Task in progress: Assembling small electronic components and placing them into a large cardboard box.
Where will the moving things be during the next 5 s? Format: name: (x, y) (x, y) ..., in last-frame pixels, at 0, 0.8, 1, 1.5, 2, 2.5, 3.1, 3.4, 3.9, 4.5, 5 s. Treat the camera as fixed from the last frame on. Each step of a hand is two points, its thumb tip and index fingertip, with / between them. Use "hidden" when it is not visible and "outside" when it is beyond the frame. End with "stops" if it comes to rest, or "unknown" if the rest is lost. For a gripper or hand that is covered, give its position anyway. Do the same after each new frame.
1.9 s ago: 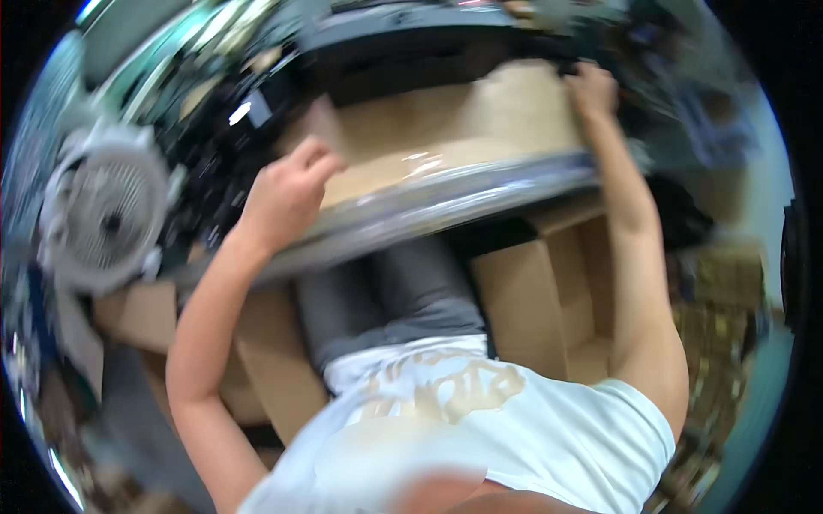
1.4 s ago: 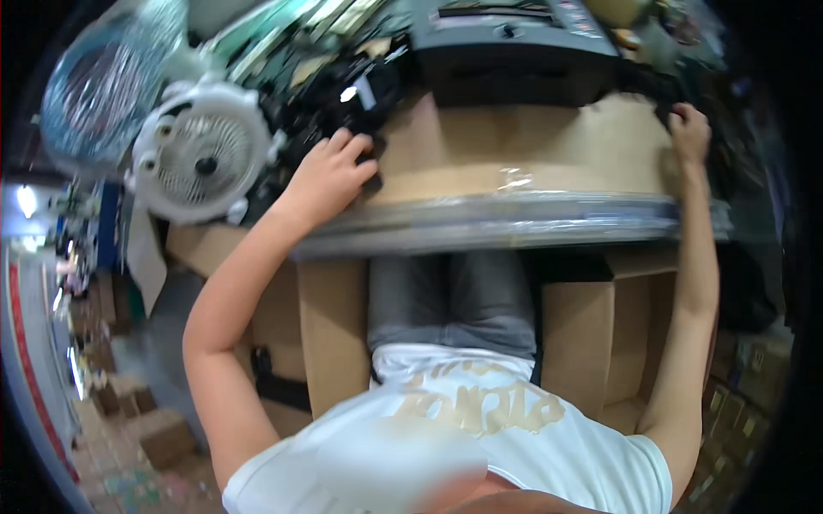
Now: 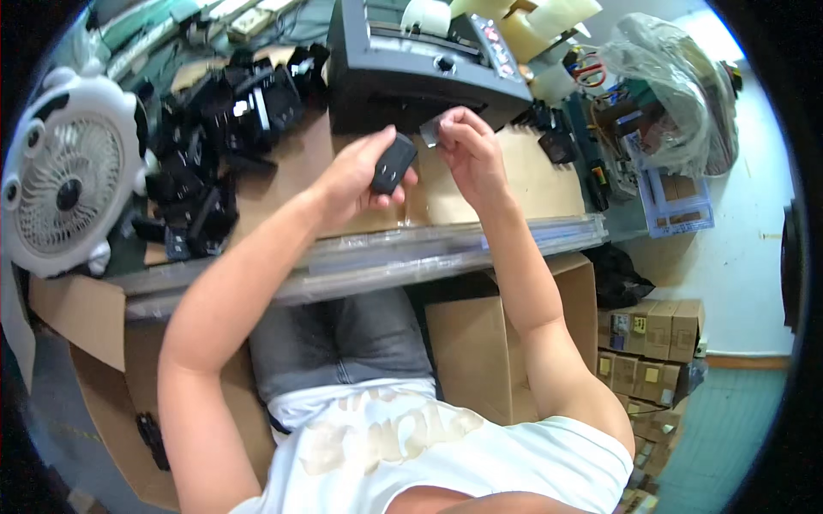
black plug-in charger: (392, 164) (387, 171) (386, 166) (387, 163) (384, 166) (384, 163) (382, 164) (493, 167) (554, 142) (542, 141) (546, 143)
piece of clear film: (431, 131) (399, 140) hidden hidden hidden hidden hidden hidden hidden hidden hidden
left hand: (389, 131)/(401, 154) (396, 140)/(412, 154) (393, 154)/(408, 154) (391, 158)/(405, 154) (389, 130)/(411, 156) (382, 122)/(407, 156) (366, 114)/(400, 146) (425, 154)/(430, 161) (509, 348)/(531, 322) (420, 378)/(430, 354) (288, 170)/(287, 156)
right hand: (444, 124)/(444, 125) (402, 151)/(408, 155) (399, 150)/(405, 154) (396, 154)/(405, 151) (390, 161)/(404, 152) (393, 147)/(384, 137) (407, 161)/(396, 133) (495, 177)/(497, 172) (548, 149)/(560, 151) (550, 140)/(561, 142) (554, 144)/(557, 142)

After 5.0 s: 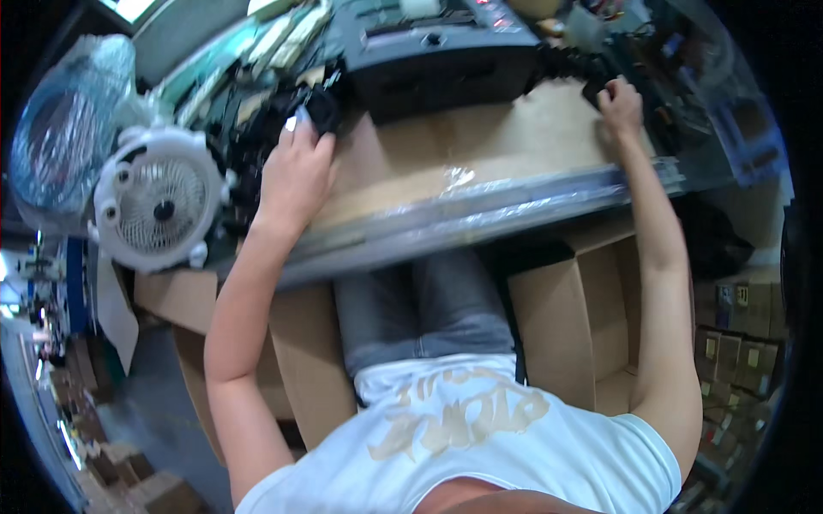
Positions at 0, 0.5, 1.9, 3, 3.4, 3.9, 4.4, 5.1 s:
black plug-in charger: hidden (401, 156) (436, 138) (434, 142) (433, 140) (431, 140) (432, 134) (572, 106)
left hand: (333, 164)/(329, 153) (406, 162)/(404, 153) (420, 105)/(453, 126) (428, 131)/(446, 127) (415, 104)/(448, 126) (412, 102)/(451, 131) (404, 97)/(448, 121) (433, 111)/(456, 141)
right hand: (605, 91)/(608, 89) (521, 33)/(521, 19) (445, 114)/(449, 118) (437, 134)/(444, 125) (436, 136)/(444, 123) (429, 130)/(427, 118) (441, 119)/(431, 111) (578, 111)/(582, 111)

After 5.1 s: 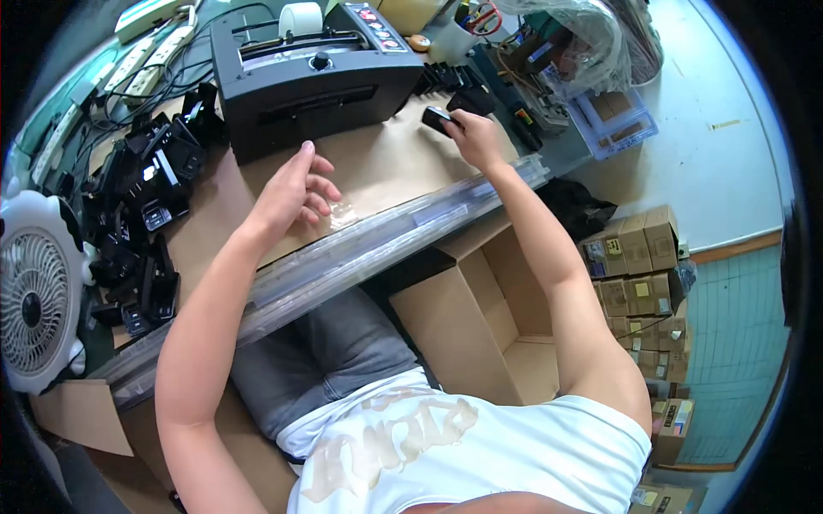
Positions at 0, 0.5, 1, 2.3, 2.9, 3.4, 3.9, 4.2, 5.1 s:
black plug-in charger: (438, 121) (462, 101) (457, 105) stops
black plug-in charger: hidden hidden (153, 268) (341, 201) (310, 167) (311, 173) (309, 172) (314, 171) (324, 186)
piece of clear film: hidden hidden hidden (336, 105) (323, 140) (314, 157) hidden hidden hidden
left hand: (309, 144)/(330, 174) (323, 182)/(323, 191) (152, 278)/(133, 272) (334, 209)/(337, 181) (301, 151)/(320, 161) (303, 153)/(329, 164) (310, 165)/(326, 163) (311, 169)/(326, 165) (300, 134)/(339, 169)
right hand: (446, 126)/(450, 125) (460, 104)/(476, 109) (468, 103)/(472, 102) (354, 107)/(351, 112) (334, 131)/(338, 136) (317, 154)/(328, 157) (312, 162)/(320, 157) (311, 165)/(309, 153) (353, 164)/(337, 151)

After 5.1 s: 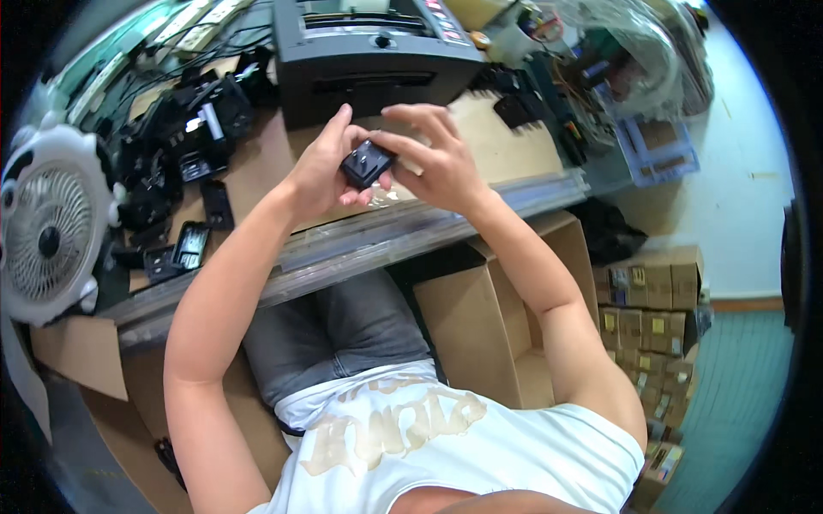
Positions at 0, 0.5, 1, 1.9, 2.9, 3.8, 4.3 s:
black plug-in charger: (366, 163) (490, 110) stops
black plug-in charger: (216, 204) (216, 204) (216, 204) (371, 172) (362, 141) (349, 147) (345, 147)
left hand: (349, 109)/(383, 148) (366, 138)/(375, 167) (329, 193)/(328, 182) (358, 190)/(378, 153) (368, 149)/(371, 154) (342, 116)/(368, 138) (346, 125)/(365, 136)
right hand: (398, 146)/(384, 131) (498, 123)/(504, 114) (497, 109)/(508, 110) (442, 49)/(447, 34) (413, 80)/(414, 89) (367, 128)/(378, 114) (359, 134)/(370, 117)

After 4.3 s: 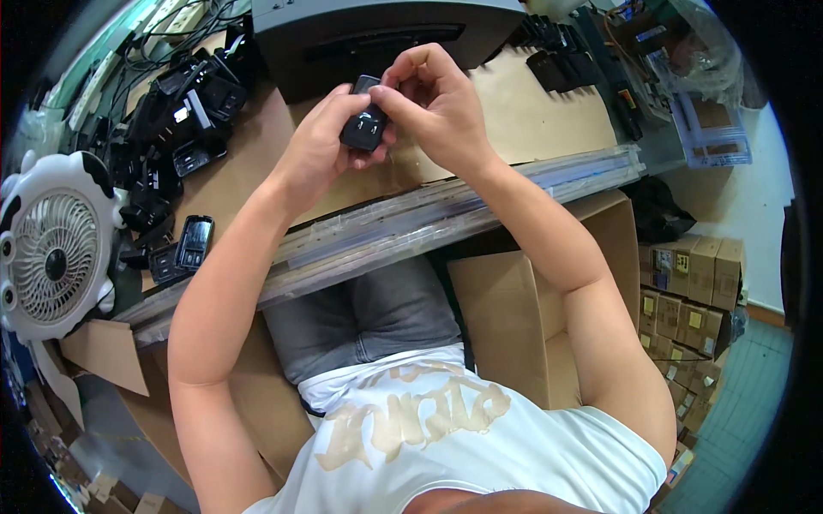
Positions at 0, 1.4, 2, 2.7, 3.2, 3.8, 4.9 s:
black plug-in charger: (365, 114) (378, 118) (403, 116) (538, 68) (538, 73) hidden hidden
left hand: (361, 92)/(388, 102) (349, 75)/(391, 110) (363, 78)/(400, 119) (391, 109)/(401, 143) (392, 116)/(401, 150) (396, 123)/(403, 155) (401, 149)/(400, 161)
right hand: (379, 101)/(392, 80) (378, 97)/(376, 88) (436, 108)/(433, 98) (548, 68)/(567, 72) (569, 55)/(579, 55) (538, 71)/(551, 47) (537, 83)/(546, 58)

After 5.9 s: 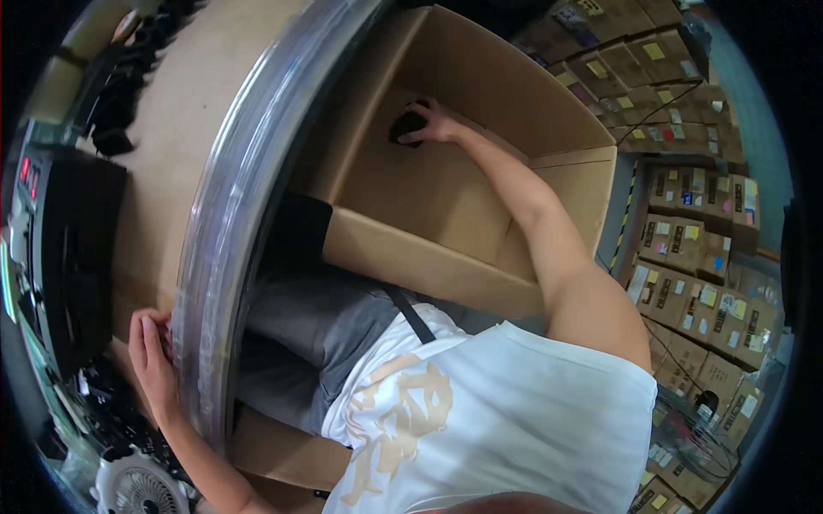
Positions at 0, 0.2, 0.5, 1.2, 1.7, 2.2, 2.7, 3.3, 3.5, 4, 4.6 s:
stack of black chargers: (410, 125) (389, 119) (381, 114) (387, 115) (387, 116) (384, 117) (392, 114) (389, 126) hidden hidden hidden
left hand: (148, 322)/(163, 324) (144, 331)/(159, 333) (141, 335)/(154, 336) (144, 334)/(154, 336) (144, 333)/(154, 337) (145, 331)/(155, 334) (148, 324)/(158, 328) (161, 317)/(170, 320) (167, 312)/(176, 316) (171, 304)/(183, 303) (174, 301)/(182, 299)
right hand: (404, 139)/(402, 111) (392, 139)/(384, 112) (388, 135)/(376, 105) (388, 130)/(389, 85) (388, 123)/(394, 93) (396, 106)/(398, 87) (389, 144)/(391, 130) (396, 109)/(401, 98) (349, 31)/(350, 29) (178, 15)/outside (200, 5)/outside

